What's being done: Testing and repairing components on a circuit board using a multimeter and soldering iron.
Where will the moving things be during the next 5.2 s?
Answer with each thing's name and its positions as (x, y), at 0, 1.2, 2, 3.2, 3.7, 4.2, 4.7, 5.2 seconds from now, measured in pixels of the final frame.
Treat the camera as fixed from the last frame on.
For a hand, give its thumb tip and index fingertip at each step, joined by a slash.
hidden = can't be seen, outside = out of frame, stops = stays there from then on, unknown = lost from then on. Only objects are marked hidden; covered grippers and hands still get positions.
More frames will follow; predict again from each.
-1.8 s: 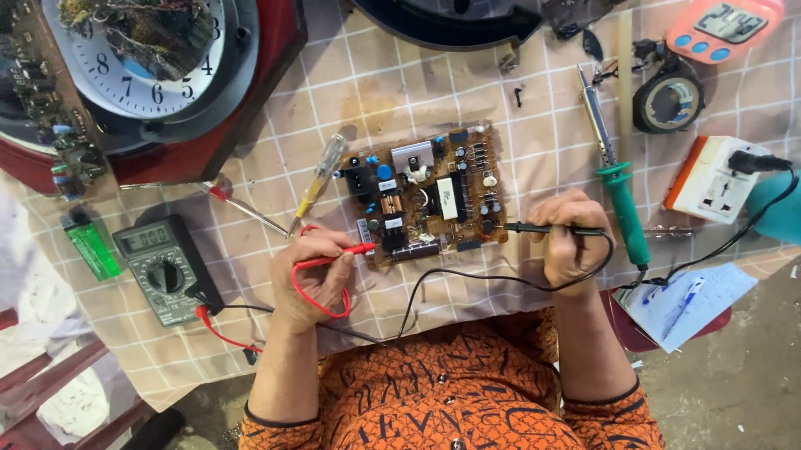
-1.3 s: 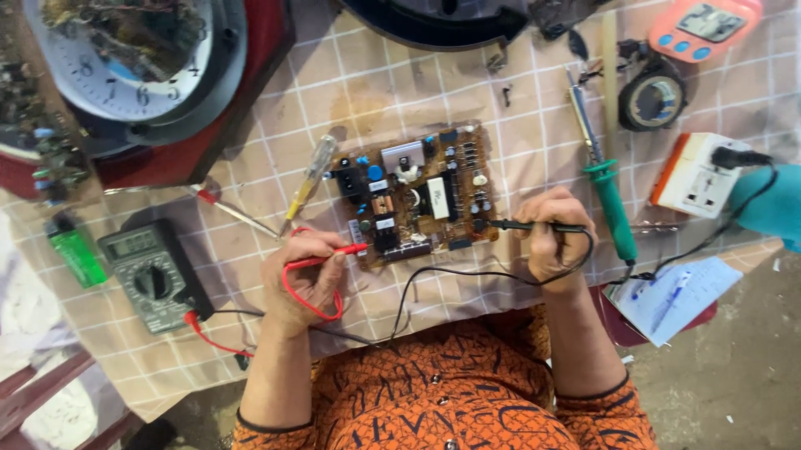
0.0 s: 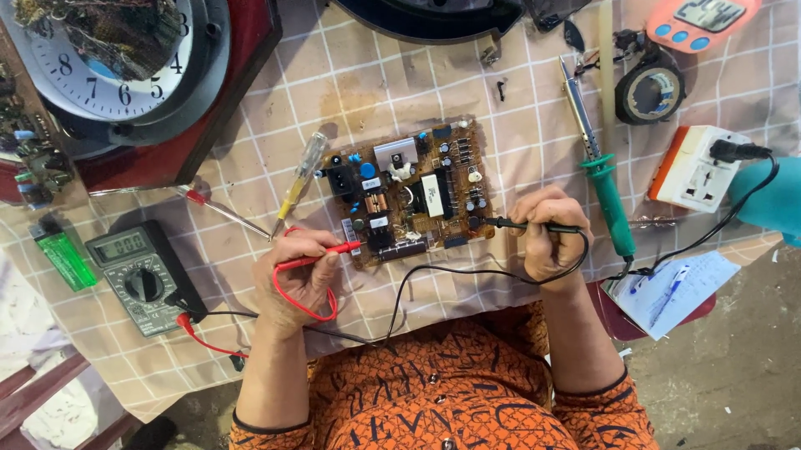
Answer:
black multimeter probe: (526, 224) (528, 226) (532, 228) (524, 227) (524, 227) (532, 229) (516, 238) (516, 235)
left hand: (337, 250)/(323, 255) (336, 250)/(323, 256) (343, 259)/(331, 261) (349, 258)/(339, 262) stops
right hand: (532, 207)/(528, 221) (534, 206)/(530, 223) (540, 210)/(541, 223) (526, 202)/(524, 220) (526, 207)/(524, 218) (538, 218)/(535, 225) (512, 222)/(514, 243) (509, 220)/(513, 238)

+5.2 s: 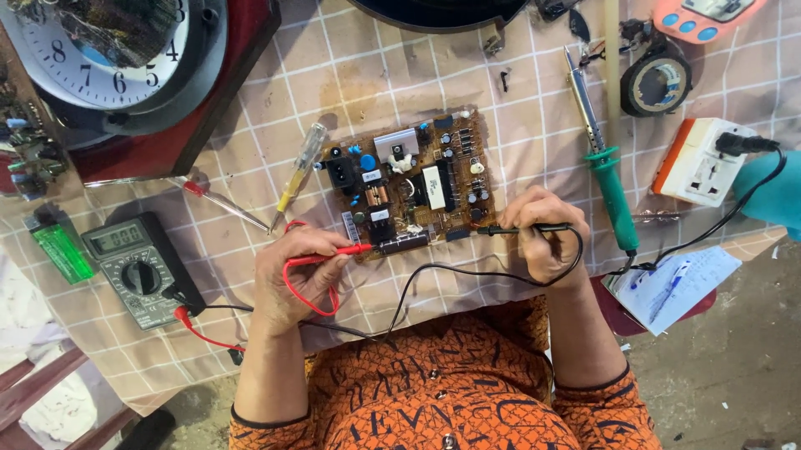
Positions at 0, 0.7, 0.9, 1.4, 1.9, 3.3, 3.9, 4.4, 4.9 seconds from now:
black multimeter probe: (519, 229) (519, 228) (518, 227) (516, 228) (519, 228) (497, 216) (496, 220) (488, 225) (487, 225)
right hand: (512, 213)/(516, 232) (516, 214)/(517, 229) (518, 217)/(520, 226) (513, 220)/(521, 223) (516, 220)/(524, 223) (500, 221)/(500, 228) (500, 224)/(499, 232) (492, 229)/(486, 240) (493, 230)/(488, 237)

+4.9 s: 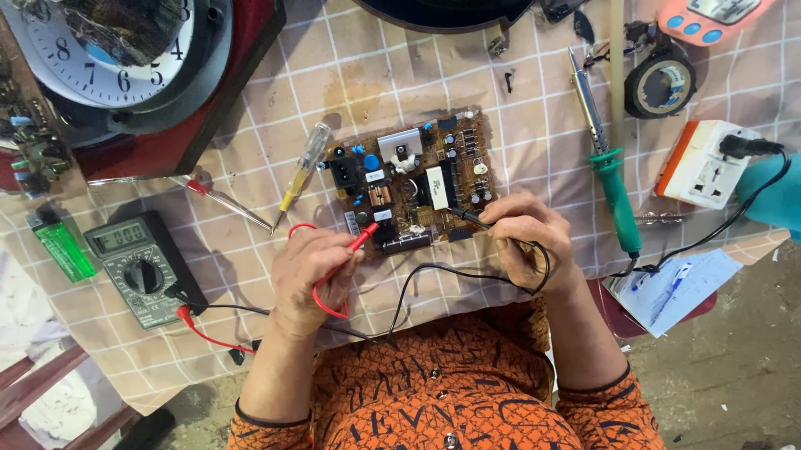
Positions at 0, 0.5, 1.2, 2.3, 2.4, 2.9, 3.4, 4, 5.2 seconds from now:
red multimeter probe: (352, 246) (358, 245) (357, 245) (338, 228) (337, 229) (333, 225) (334, 218) (331, 217) (282, 212)
black multimeter probe: (491, 226) (491, 224) (490, 223) (526, 192) (526, 192) (558, 177) (546, 166) (536, 164) (546, 163)
left hand: (361, 251)/(355, 257) (364, 251)/(359, 256) (365, 248)/(358, 253) (344, 230)/(334, 233) (345, 230)/(335, 234) (349, 227)/(338, 226) (343, 224)/(333, 228) (342, 222)/(333, 223) (296, 213)/(287, 221)
right hand: (496, 232)/(492, 238) (498, 230)/(488, 234) (495, 229)/(489, 231) (544, 203)/(531, 200) (542, 205)/(529, 203) (574, 165)/(568, 176) (563, 156)/(554, 160) (559, 160)/(551, 160) (579, 159)/(567, 163)

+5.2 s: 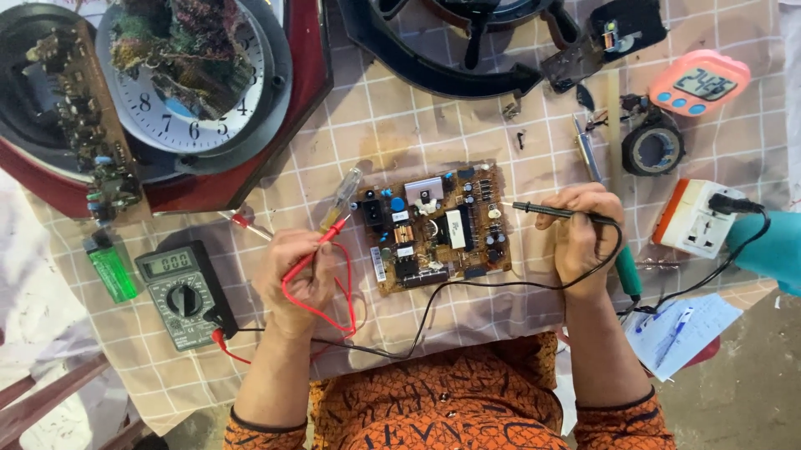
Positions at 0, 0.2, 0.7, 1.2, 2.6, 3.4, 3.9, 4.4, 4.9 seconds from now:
red multimeter probe: (320, 244) (330, 242) (349, 242) (381, 226) (378, 212) stops
black multimeter probe: (554, 211) (551, 207) (547, 207) (556, 208) (545, 205) stops
left hand: (333, 245)/(324, 252) (340, 241)/(331, 249) (353, 247)/(345, 251) (391, 228)/(383, 232) (389, 212)/(378, 219) stops
right hand: (583, 209)/(572, 211) (578, 208)/(570, 210) (570, 208)/(564, 208) (576, 209)/(566, 208) (560, 209)/(550, 210) (558, 206)/(549, 207) (559, 205)/(552, 208) (555, 210)/(546, 211) (562, 207)/(554, 209)

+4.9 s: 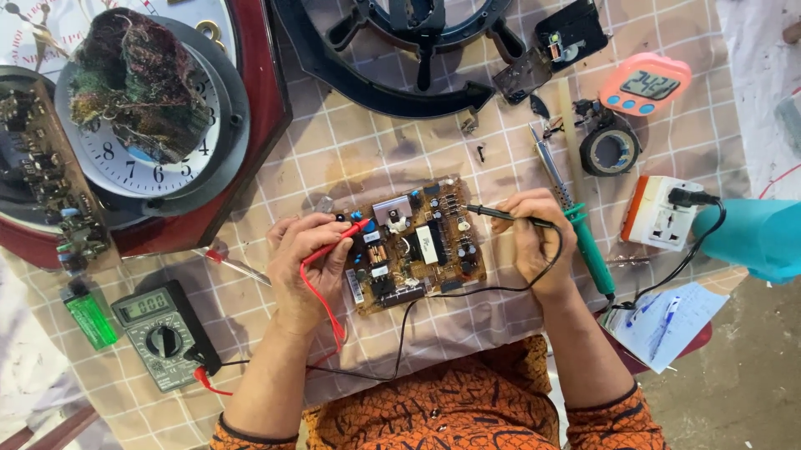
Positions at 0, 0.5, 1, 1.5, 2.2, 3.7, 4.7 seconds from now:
red multimeter probe: (339, 239) (340, 238) (340, 236) (340, 239) (343, 256) stops
left hand: (352, 235)/(341, 240) (352, 235)/(340, 241) (351, 234)/(339, 240) (351, 234)/(341, 241) (352, 249)/(348, 258) (361, 248)/(354, 252) (358, 249)/(351, 248)

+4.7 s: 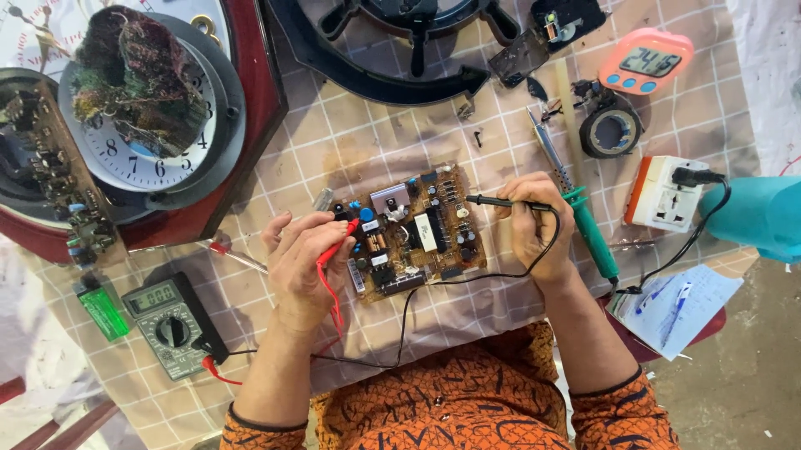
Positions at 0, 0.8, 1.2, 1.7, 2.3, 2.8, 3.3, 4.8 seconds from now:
left hand: (353, 237)/(347, 235) (352, 250)/(343, 253) (353, 244)/(346, 247) (352, 242)/(343, 245) (353, 241)/(341, 242) (350, 241)/(340, 239) (346, 245)/(335, 242) (347, 251)/(337, 250)

